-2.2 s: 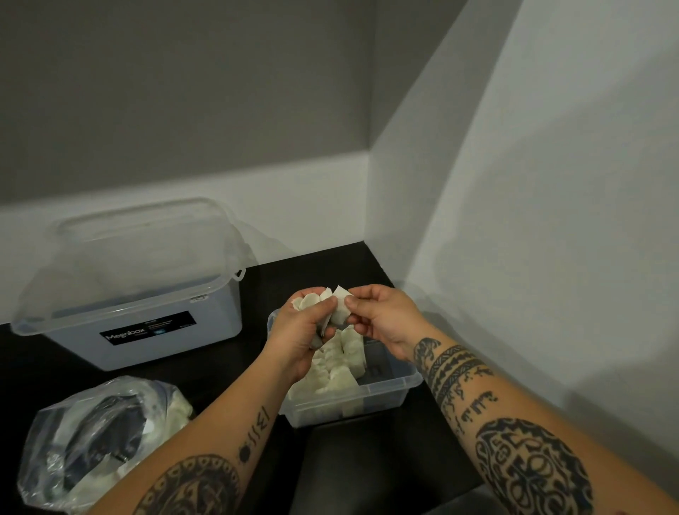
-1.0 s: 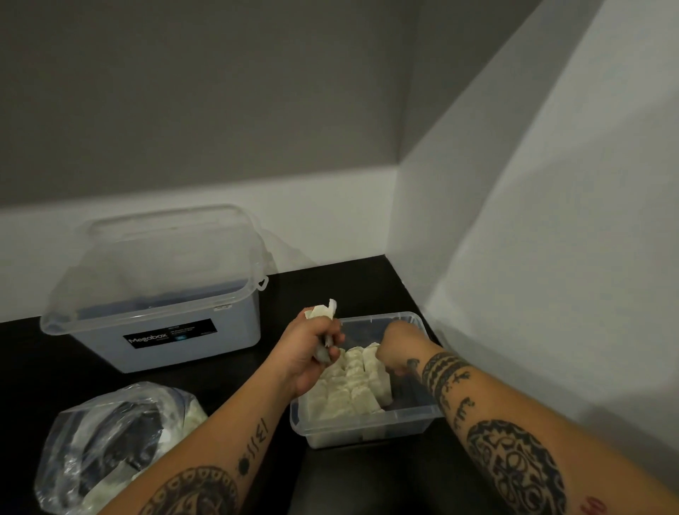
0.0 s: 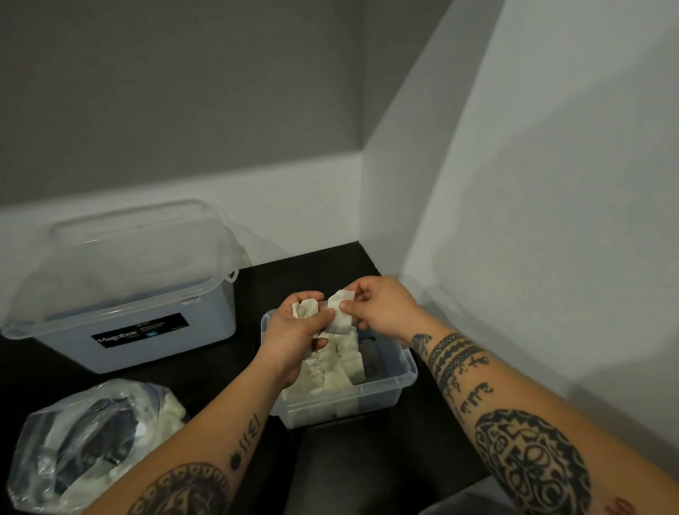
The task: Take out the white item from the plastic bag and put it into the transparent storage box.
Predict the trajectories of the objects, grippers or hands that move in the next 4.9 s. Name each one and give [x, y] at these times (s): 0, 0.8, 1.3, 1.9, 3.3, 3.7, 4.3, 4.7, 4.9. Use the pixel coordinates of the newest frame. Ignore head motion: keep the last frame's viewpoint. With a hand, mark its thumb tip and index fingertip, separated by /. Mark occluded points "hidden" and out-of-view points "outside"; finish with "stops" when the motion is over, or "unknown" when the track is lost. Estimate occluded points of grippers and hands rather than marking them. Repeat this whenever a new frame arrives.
small bunch of white sachets: [306, 311] [289, 312] [301, 313] [311, 308] [286, 308] [279, 314] [294, 311] [307, 286] [289, 284]
white sachet: hidden hidden hidden [344, 313] [349, 336] hidden hidden hidden hidden
left hand: [331, 310]/[323, 294] [311, 308]/[299, 296] [315, 305]/[318, 302] [341, 309]/[328, 279] [305, 302]/[305, 290] [300, 318]/[300, 301] [306, 322]/[308, 287] [312, 288]/[317, 262] [304, 278]/[309, 266]
right hand: [340, 305]/[340, 297] [360, 362]/[361, 355] [354, 315]/[351, 312] [353, 296]/[342, 316] [353, 333]/[348, 326] [366, 363]/[364, 350] [359, 325]/[357, 323] [312, 311]/[316, 313] [319, 307]/[322, 308]

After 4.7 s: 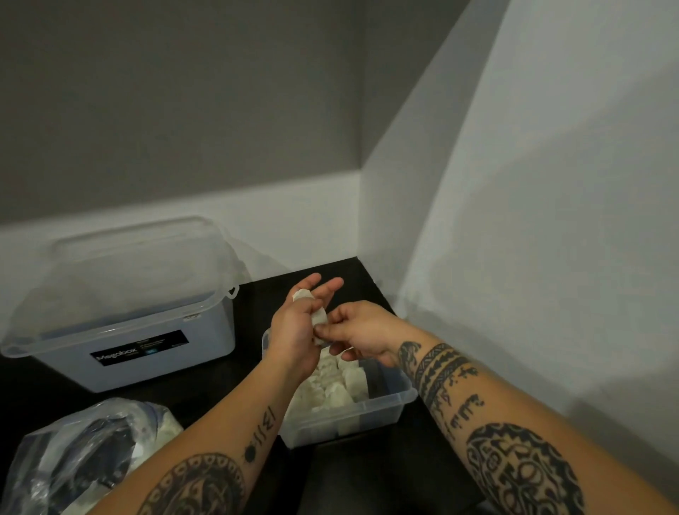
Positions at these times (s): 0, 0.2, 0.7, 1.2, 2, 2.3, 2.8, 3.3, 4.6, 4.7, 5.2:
small bunch of white sachets: [308, 303] [290, 302] [295, 315] [285, 329] [281, 325] [302, 324] [330, 314] [355, 355] hidden hidden hidden
white sachet: [319, 322] [321, 319] [326, 316] [356, 374] hidden hidden hidden hidden hidden hidden hidden
left hand: [313, 305]/[318, 279] [305, 296]/[310, 283] [319, 307]/[322, 307] [307, 316]/[310, 313] [299, 313]/[304, 309] [307, 305]/[320, 299] [326, 310]/[329, 306] [351, 358]/[351, 348] [331, 326]/[328, 340] [300, 305]/[303, 317] [60, 378]/[66, 395]
right hand: [313, 328]/[317, 330] [320, 325]/[323, 325] [327, 314]/[327, 311] [370, 377]/[367, 370] [365, 380]/[366, 374] [347, 325]/[347, 325] [336, 319]/[338, 317] [380, 310]/[377, 311] [362, 309]/[364, 285] [329, 303]/[328, 281] [119, 394]/[133, 370]

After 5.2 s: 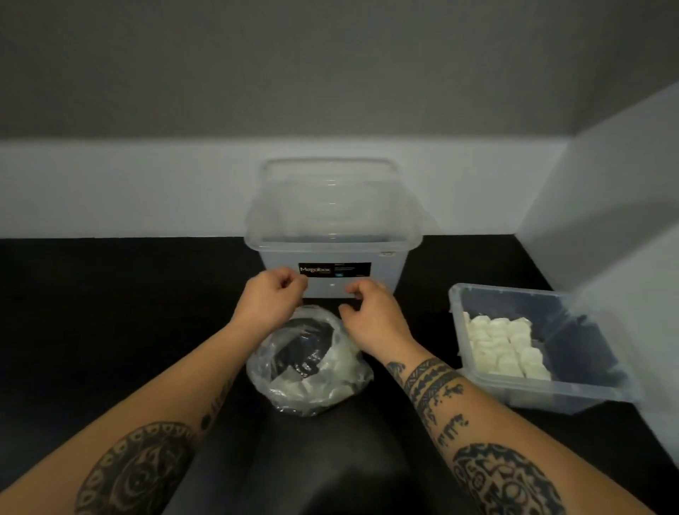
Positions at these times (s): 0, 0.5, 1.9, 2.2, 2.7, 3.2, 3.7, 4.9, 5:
large bunch of white sachets: hidden [333, 356] [322, 329] [285, 309] [275, 320] [278, 325] [276, 323] [354, 295] [359, 292]
left hand: [304, 277]/[307, 291] [319, 384]/[315, 365] [319, 336]/[326, 320] [290, 315]/[297, 301] [290, 307]/[288, 309] [287, 321]/[286, 313] [283, 319]/[284, 310] [366, 302]/[369, 286] [371, 299]/[373, 284]
right hand: [342, 304]/[347, 286] [354, 361]/[351, 343] [338, 346]/[352, 321] [343, 355]/[365, 311] [314, 362]/[302, 348] [294, 383]/[281, 352] [300, 381]/[300, 364] [389, 278]/[373, 281] [402, 278]/[380, 280]

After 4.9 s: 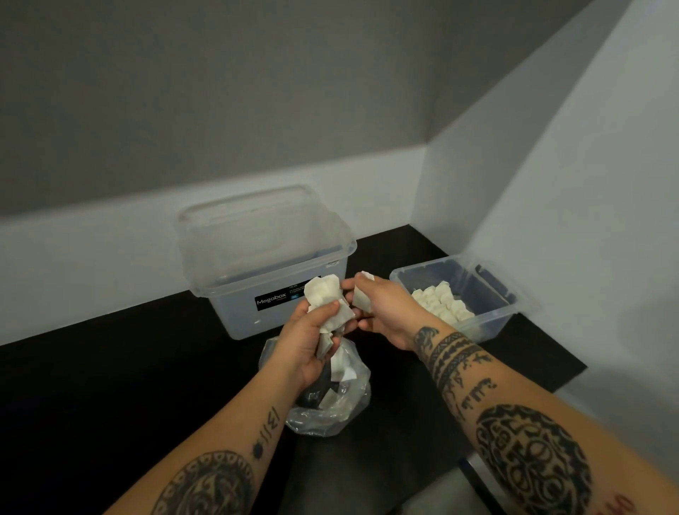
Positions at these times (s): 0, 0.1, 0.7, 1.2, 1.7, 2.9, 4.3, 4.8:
large bunch of white sachets: [327, 303] [331, 299] [383, 267] [434, 229] [474, 228] [505, 254] [501, 247] [495, 230]
white sachet: hidden hidden hidden hidden hidden [461, 283] [461, 283] [482, 275]
white sachet: hidden hidden hidden hidden hidden [504, 275] [501, 269] [486, 253]
left hand: [341, 304]/[335, 292] [344, 300]/[338, 288] [397, 265]/[393, 262] [450, 225]/[442, 225] [471, 223]/[476, 225] [464, 276]/[462, 277] [463, 277]/[462, 283] [484, 247]/[485, 247]
right hand: [353, 277]/[338, 286] [364, 274]/[345, 282] [389, 259]/[393, 261] [455, 217]/[422, 230] [478, 227]/[461, 233] [505, 238]/[499, 240] [500, 231]/[495, 234] [496, 219]/[493, 222]

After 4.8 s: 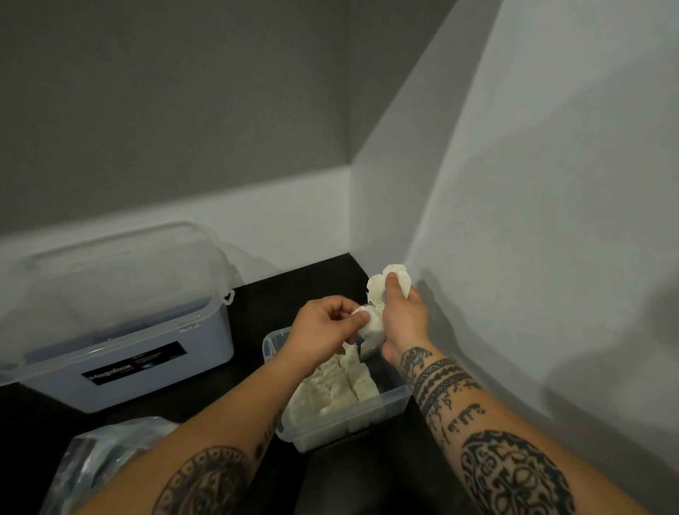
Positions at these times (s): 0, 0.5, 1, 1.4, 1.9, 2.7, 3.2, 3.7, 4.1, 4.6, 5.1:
large bunch of white sachets: [386, 289] [411, 290] [412, 294] [406, 291] [400, 290] [373, 305] [402, 290] [417, 288] [414, 291] [412, 288] [385, 283]
white sachet: [369, 322] [350, 325] [374, 343] [371, 347] [371, 346] hidden hidden hidden hidden hidden hidden
white sachet: hidden hidden hidden hidden hidden [350, 332] [377, 325] [378, 355] [372, 350] [375, 347] hidden
left hand: [366, 315]/[365, 315] [343, 317]/[341, 314] [374, 336]/[373, 334] [364, 333]/[365, 327] [363, 338]/[363, 339] [342, 316]/[342, 320] [373, 312]/[374, 309] [372, 349]/[376, 345] [364, 345]/[363, 344] [378, 331]/[369, 334] [369, 283]/[367, 288]
right hand: [389, 274]/[384, 279] [419, 274]/[410, 278] [419, 279]/[411, 282] [411, 275]/[404, 279] [404, 275]/[398, 277] [378, 295]/[366, 298] [408, 280]/[396, 285] [426, 277]/[414, 283] [421, 279]/[411, 282] [419, 277]/[410, 282] [389, 275]/[375, 276]

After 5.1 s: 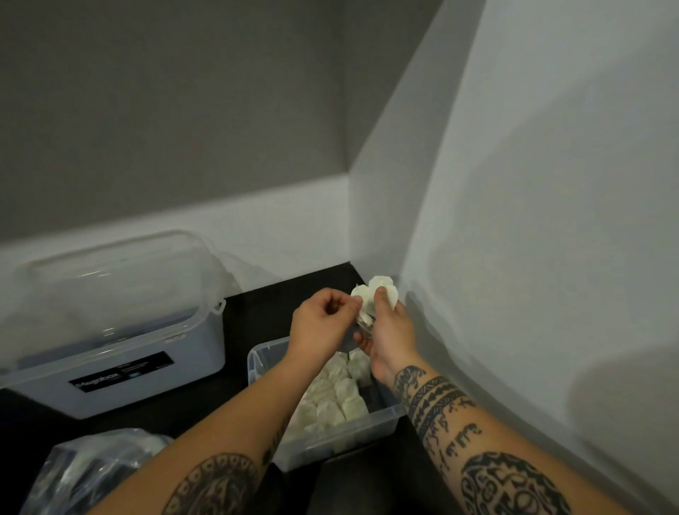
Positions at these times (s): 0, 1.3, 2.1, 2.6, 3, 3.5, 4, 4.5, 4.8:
large bunch of white sachets: [375, 297] [392, 308] [398, 313] [395, 310] [379, 304] [383, 302] [392, 303] [402, 307] [401, 313]
white sachet: hidden [349, 288] [366, 367] [365, 367] hidden hidden hidden hidden hidden
white sachet: hidden hidden hidden hidden hidden [367, 298] [360, 287] [368, 369] [370, 376]
left hand: [357, 297]/[355, 302] [341, 277]/[341, 275] [361, 369]/[360, 369] [364, 349]/[358, 364] [364, 285]/[368, 301] [363, 280]/[365, 286] [347, 270]/[349, 273] [362, 360]/[365, 357] [365, 370]/[365, 368]
right hand: [379, 289]/[365, 290] [394, 299]/[387, 301] [404, 303]/[396, 305] [400, 300]/[394, 301] [377, 297]/[370, 298] [379, 296]/[371, 296] [391, 296]/[384, 294] [402, 297]/[398, 296] [402, 303]/[397, 303]

